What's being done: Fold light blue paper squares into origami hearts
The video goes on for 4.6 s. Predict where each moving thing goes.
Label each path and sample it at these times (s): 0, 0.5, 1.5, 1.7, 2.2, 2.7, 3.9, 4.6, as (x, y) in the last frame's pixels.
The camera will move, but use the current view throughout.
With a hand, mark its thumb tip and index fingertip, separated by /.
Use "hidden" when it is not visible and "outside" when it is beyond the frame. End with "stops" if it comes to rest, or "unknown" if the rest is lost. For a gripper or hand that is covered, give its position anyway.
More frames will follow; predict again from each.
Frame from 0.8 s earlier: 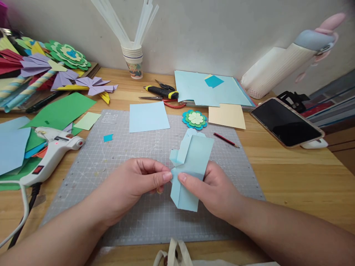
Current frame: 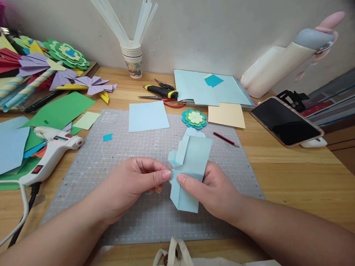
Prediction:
partly folded light blue origami paper: (190, 171) (190, 173) (188, 181) (189, 181) (189, 180) (185, 173) (187, 176) (188, 177)
left hand: (176, 174)/(171, 181) (174, 173)/(168, 183) (172, 181)/(156, 204) (172, 178)/(156, 202) (175, 184)/(160, 198) (173, 170)/(166, 178) (175, 171)/(169, 177) (176, 176)/(171, 181)
right hand: (177, 177)/(172, 189) (175, 178)/(177, 188) (174, 188)/(175, 192) (176, 183)/(174, 188) (180, 173)/(180, 175) (172, 173)/(175, 178) (172, 175)/(178, 181) (174, 174)/(187, 188)

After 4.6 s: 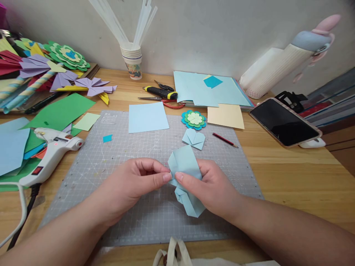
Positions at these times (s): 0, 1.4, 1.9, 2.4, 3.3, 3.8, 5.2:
partly folded light blue origami paper: (187, 178) (187, 190) stops
left hand: (176, 177)/(170, 181) (174, 179)/(165, 185) (173, 175)/(166, 184) (169, 182)/(164, 190) (174, 172)/(173, 179) (177, 178)/(171, 179) (175, 175)/(170, 181)
right hand: (173, 175)/(186, 188) (172, 180)/(182, 189) (173, 177)/(182, 188) (174, 181)/(183, 189) (175, 173)/(179, 182) (174, 177)/(183, 186) (175, 178)/(179, 191)

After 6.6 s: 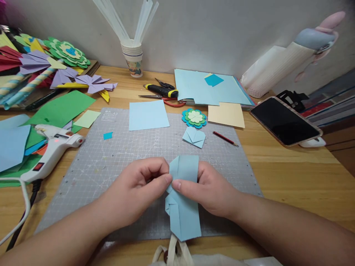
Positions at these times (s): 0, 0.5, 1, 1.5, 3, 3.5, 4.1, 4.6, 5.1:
partly folded light blue origami paper: (184, 197) (182, 187) (199, 192) (173, 174) (176, 171) (170, 159) (178, 153) stops
left hand: (174, 177)/(162, 191) (172, 170)/(162, 187) (170, 172)/(174, 157) (166, 174)/(162, 177) (168, 171)/(175, 172) (158, 172)/(169, 171) (171, 165)/(168, 170) (175, 167)/(162, 179) (174, 166)/(160, 179)
right hand: (171, 184)/(175, 190) (173, 173)/(174, 181) (184, 179)/(192, 200) (180, 165)/(180, 158) (179, 172)/(177, 170) (182, 161)/(176, 186) (182, 166)/(185, 185) (170, 172)/(170, 176) (169, 172)/(171, 178)

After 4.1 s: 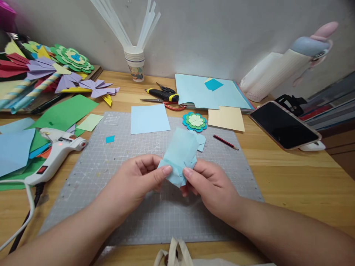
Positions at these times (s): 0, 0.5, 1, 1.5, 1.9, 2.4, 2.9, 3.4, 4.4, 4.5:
partly folded light blue origami paper: (179, 157) (179, 157) (178, 158) (176, 156) (172, 151) (175, 147) (167, 153) (156, 163) (160, 167) (161, 169)
left hand: (172, 168)/(169, 174) (176, 171)/(164, 183) (176, 170)/(162, 182) (173, 167)/(159, 179) (175, 166)/(165, 177) (174, 169)/(172, 181) (178, 180)/(174, 186) (177, 171)/(173, 175) (176, 175)/(176, 183) (178, 176)/(176, 182)
right hand: (183, 170)/(186, 189) (171, 176)/(171, 180) (171, 175)/(172, 182) (168, 182)/(172, 182) (171, 175)/(181, 182) (175, 172)/(185, 179) (180, 168)/(189, 175) (173, 179)/(182, 186) (177, 177)/(184, 185) (178, 179)/(185, 186)

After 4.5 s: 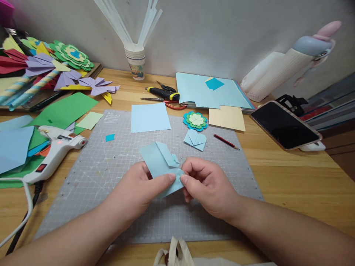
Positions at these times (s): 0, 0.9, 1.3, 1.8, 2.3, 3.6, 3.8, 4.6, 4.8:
partly folded light blue origami paper: (162, 168) (178, 178) (178, 181) (189, 190) (182, 176) (174, 176) (174, 175) (168, 166) (168, 167)
left hand: (179, 175)/(177, 181) (173, 169)/(168, 175) (169, 177)/(166, 183) (176, 175)/(175, 177) (173, 166)/(163, 172) (177, 168)/(171, 171) (180, 179)/(174, 184) (176, 166)/(176, 171) (177, 168)/(176, 171)
right hand: (178, 178)/(186, 185) (175, 170)/(179, 173) (175, 178)/(181, 185) (178, 174)/(184, 174) (184, 155)/(176, 155) (175, 179)/(181, 179) (176, 179)/(183, 179) (178, 161)/(177, 174) (177, 161)/(179, 176)

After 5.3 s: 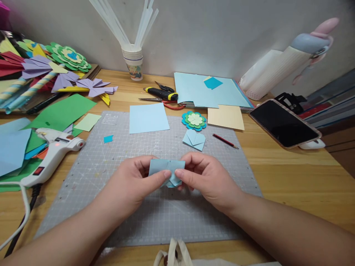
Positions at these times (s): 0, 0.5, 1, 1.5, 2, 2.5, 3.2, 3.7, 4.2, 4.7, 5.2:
partly folded light blue origami paper: (168, 171) (163, 171) (163, 170) (162, 173) (165, 182) (170, 189) (163, 175) (164, 178) (167, 180) (169, 186) (171, 193)
left hand: (176, 172)/(172, 177) (172, 169)/(162, 177) (172, 169)/(161, 177) (177, 179)/(172, 185) (178, 189)/(164, 195) (180, 200)/(166, 206) (174, 174)/(172, 183) (180, 178)/(173, 188) (180, 178)/(174, 188) (178, 179)/(171, 187) (172, 174)/(170, 187)
right hand: (172, 175)/(181, 173) (176, 163)/(180, 177) (173, 174)/(184, 181) (170, 181)/(178, 187) (173, 184)/(182, 186) (175, 182)/(189, 194) (174, 179)/(180, 184) (173, 175)/(180, 183) (174, 174)/(182, 183) (176, 183)/(190, 187) (177, 185)/(187, 189)

